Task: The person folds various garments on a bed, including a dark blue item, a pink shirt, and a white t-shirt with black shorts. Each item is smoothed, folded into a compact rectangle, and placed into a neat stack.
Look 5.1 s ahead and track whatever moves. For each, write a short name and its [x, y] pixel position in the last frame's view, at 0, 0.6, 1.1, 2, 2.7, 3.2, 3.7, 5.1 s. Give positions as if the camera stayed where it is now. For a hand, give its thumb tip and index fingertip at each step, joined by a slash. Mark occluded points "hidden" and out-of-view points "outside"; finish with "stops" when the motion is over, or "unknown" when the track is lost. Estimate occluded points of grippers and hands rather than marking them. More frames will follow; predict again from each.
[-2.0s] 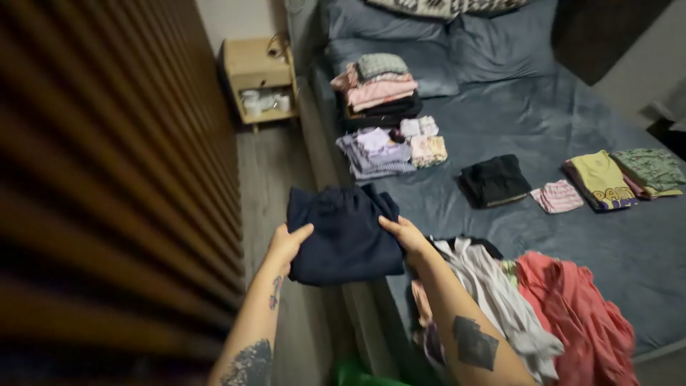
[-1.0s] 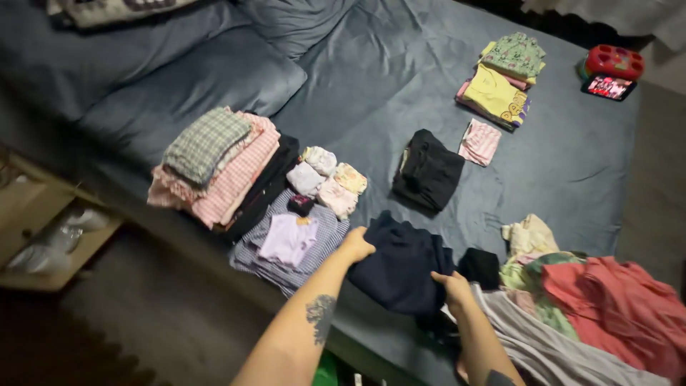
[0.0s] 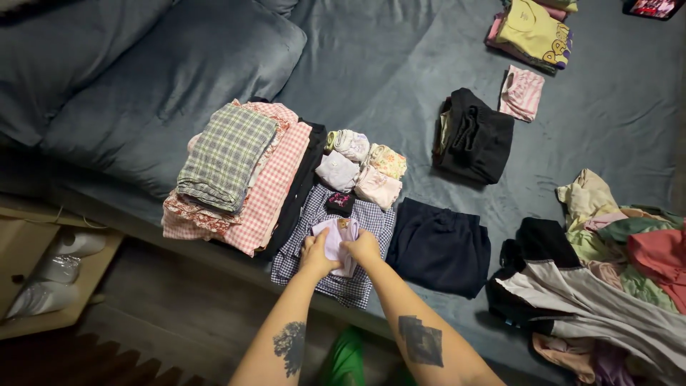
folded navy blue garment: [439, 248] [439, 248] [439, 248] [439, 248] [456, 228] [442, 244] [345, 243] [388, 238]
small folded lavender garment: [337, 242] [384, 233] [413, 206] [442, 225] [453, 238] [441, 256] [342, 246] hidden
rolled black and pink socks: [340, 203] [354, 195] [365, 189] [367, 152] stops
left hand: [340, 264]/[325, 229] [351, 212]/[356, 199] [368, 199]/[361, 179] [423, 203]/[410, 192] [436, 237]/[397, 212] [416, 248]/[395, 223] [325, 238]/[299, 204] outside
right hand: [342, 245]/[353, 237] [393, 231]/[395, 219] [419, 206]/[423, 193] [447, 226]/[449, 215] [460, 247]/[500, 251] [453, 260]/[455, 254] [363, 251]/[383, 245] outside

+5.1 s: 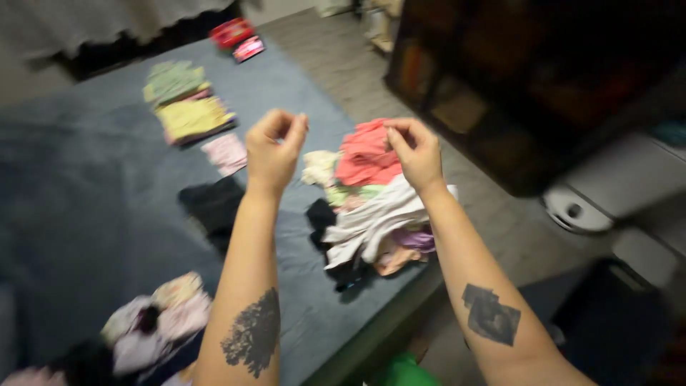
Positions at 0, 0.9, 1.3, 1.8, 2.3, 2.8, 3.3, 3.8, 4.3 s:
coral pink pants: [375, 148] [375, 148] [390, 150] [372, 159] [376, 160] [359, 121] outside outside outside
left hand: [302, 119]/[298, 131] [430, 104]/[424, 106] [402, 137]/[399, 128] [370, 123]/[363, 125] [373, 133]/[369, 137] [332, 34]/[329, 28] outside outside outside
right hand: [390, 134]/[386, 129] [498, 94]/[494, 93] [433, 109]/[430, 112] [424, 88]/[420, 90] [417, 90]/[413, 93] [386, 54]/[382, 59] outside outside outside

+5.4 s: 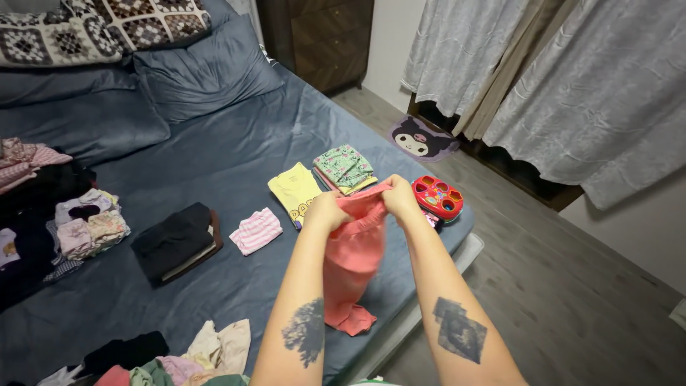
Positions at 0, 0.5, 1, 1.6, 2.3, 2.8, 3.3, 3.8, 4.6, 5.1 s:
coral pink pants: [354, 252] [355, 248] [348, 247] [344, 251] stops
left hand: [345, 211]/[348, 202] [352, 211]/[348, 198] [344, 201]/[346, 192] [343, 211]/[344, 200] [351, 223]/[349, 213] [318, 207]/[315, 202] [320, 212]/[313, 205] [332, 225]/[328, 218] [331, 224]/[327, 214] [345, 224]/[349, 216]
right hand: [385, 191]/[380, 186] [368, 199]/[362, 193] [362, 200]/[358, 193] [353, 209]/[355, 204] [359, 213]/[358, 210] [331, 223]/[329, 213] [340, 212]/[340, 198] [353, 209]/[358, 204] [351, 213]/[349, 203] [351, 214]/[355, 209]

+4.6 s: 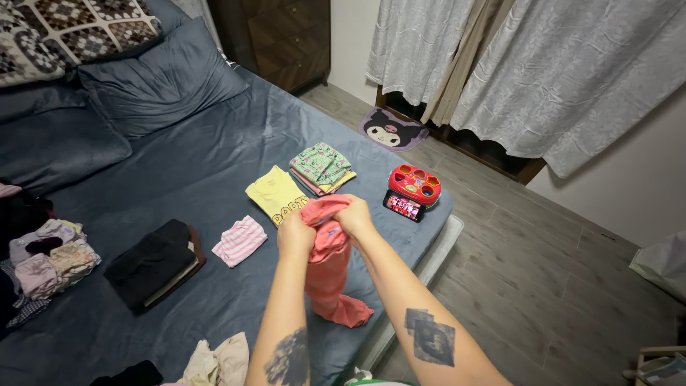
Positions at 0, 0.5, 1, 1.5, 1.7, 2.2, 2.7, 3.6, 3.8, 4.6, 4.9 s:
coral pink pants: [328, 255] [327, 254] [326, 254] [323, 249] [317, 248] [307, 252] [279, 228] [311, 228] [319, 220] [331, 244] [334, 246]
left hand: [314, 225]/[309, 215] [328, 223]/[330, 215] [310, 225]/[310, 219] [305, 218]/[317, 205] [314, 222]/[324, 211] [305, 231]/[314, 220] [194, 228]/[199, 226] [266, 208]/[270, 189] [269, 216]/[264, 208] [298, 217]/[299, 212] [314, 212]/[318, 205]
right hand: [333, 211]/[329, 201] [332, 211]/[335, 206] [322, 220]/[311, 213] [335, 208]/[335, 196] [328, 212]/[326, 213] [323, 213]/[321, 213] [491, 133]/[487, 130] [315, 184]/[311, 186] [342, 173]/[337, 173] [343, 205]/[335, 194] [340, 219]/[340, 209]

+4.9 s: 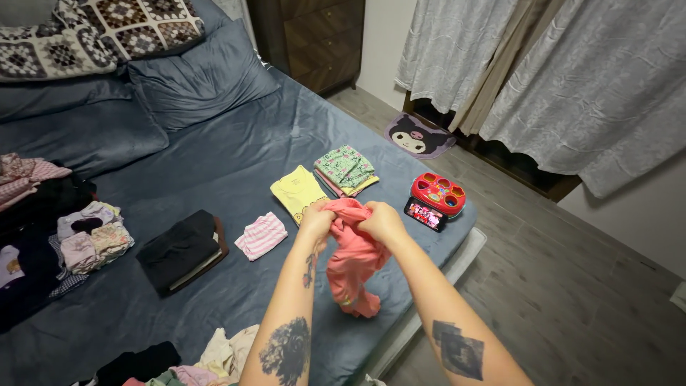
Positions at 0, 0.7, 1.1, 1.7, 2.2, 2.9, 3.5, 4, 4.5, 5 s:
coral pink pants: [354, 249] [353, 248] [343, 248] [341, 246] [345, 245] [343, 243] [345, 251] [335, 250] [347, 252] [347, 247]
left hand: [337, 213]/[342, 206] [355, 223]/[356, 211] [325, 214]/[323, 209] [317, 220]/[313, 213] [328, 231]/[319, 216] [330, 222]/[319, 219] [339, 225]/[342, 220] [319, 236]/[320, 234] [335, 235]/[348, 219] [340, 239]/[338, 222]
right hand: [363, 222]/[362, 213] [364, 210]/[363, 207] [351, 231]/[354, 220] [339, 227]/[338, 213] [350, 218]/[343, 203] [347, 217]/[345, 209] [357, 224]/[359, 223] [332, 224]/[322, 206] [352, 226]/[353, 214] [349, 224]/[347, 211]

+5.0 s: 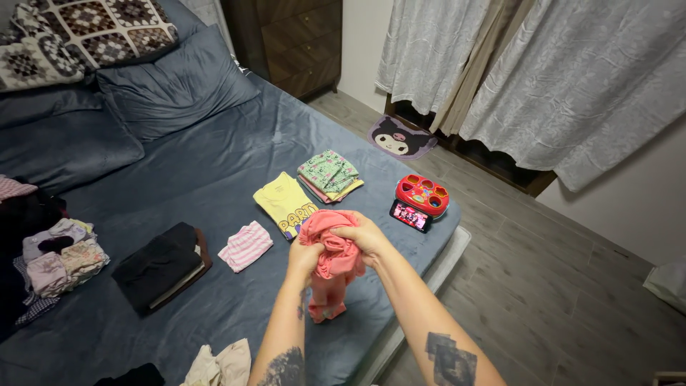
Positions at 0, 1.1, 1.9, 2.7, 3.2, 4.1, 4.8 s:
coral pink pants: [332, 253] [331, 263] [333, 261] [317, 218] [380, 253] [367, 239] [348, 253]
left hand: [325, 244]/[323, 227] [312, 237]/[302, 235] [322, 256]/[325, 250] [290, 198]/[294, 193] [181, 168]/[188, 182] [337, 237]/[338, 238] [340, 243]/[344, 218]
right hand: [333, 230]/[330, 216] [325, 248]/[322, 232] [339, 230]/[327, 220] [381, 179]/[377, 173] [494, 189]/[491, 184] [422, 115]/[417, 111] [369, 208]/[361, 207]

